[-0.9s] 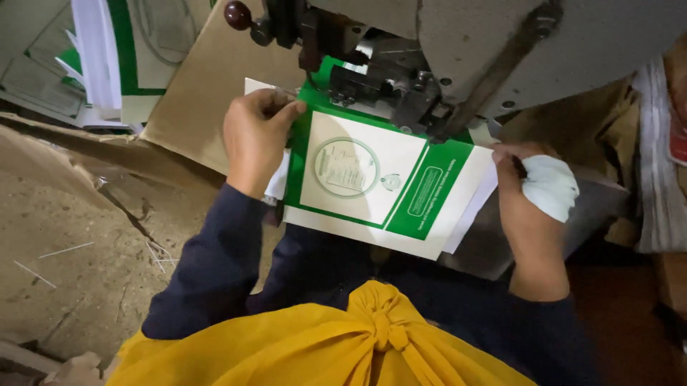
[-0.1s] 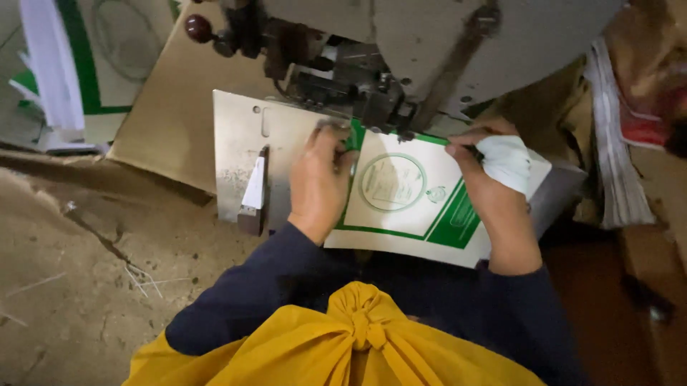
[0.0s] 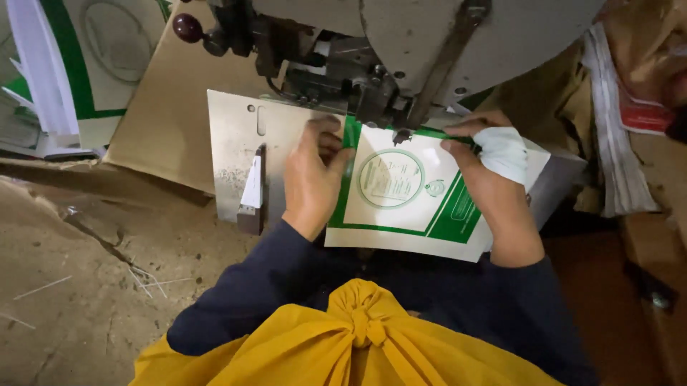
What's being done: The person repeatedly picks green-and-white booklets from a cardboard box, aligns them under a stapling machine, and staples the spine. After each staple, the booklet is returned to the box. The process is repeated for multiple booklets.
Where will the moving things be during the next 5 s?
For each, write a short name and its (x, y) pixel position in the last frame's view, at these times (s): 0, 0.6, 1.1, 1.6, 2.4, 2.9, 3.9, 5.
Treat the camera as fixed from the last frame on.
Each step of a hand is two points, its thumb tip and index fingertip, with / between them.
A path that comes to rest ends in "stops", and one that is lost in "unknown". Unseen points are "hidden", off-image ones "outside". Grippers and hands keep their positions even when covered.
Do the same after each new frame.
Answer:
green-and-white booklet: (413, 191) (314, 246) outside (82, 38) (103, 72) stops
green-and-white booklet: hidden hidden hidden (542, 156) (503, 198) (501, 195) (511, 185) (352, 169)
left hand: (350, 153)/(336, 132) (234, 327)/(262, 272) outside (59, 58)/(36, 35) (407, 167)/(412, 148) (432, 161)/(437, 130) (439, 163)/(435, 169) (269, 109)/(262, 108)
right hand: (445, 140)/(446, 131) (401, 248)/(378, 222) (372, 222)/(374, 227) (363, 249)/(365, 252) (458, 263)/(455, 263) (626, 169)/(645, 169) (643, 181)/(644, 177) (465, 136)/(457, 137)

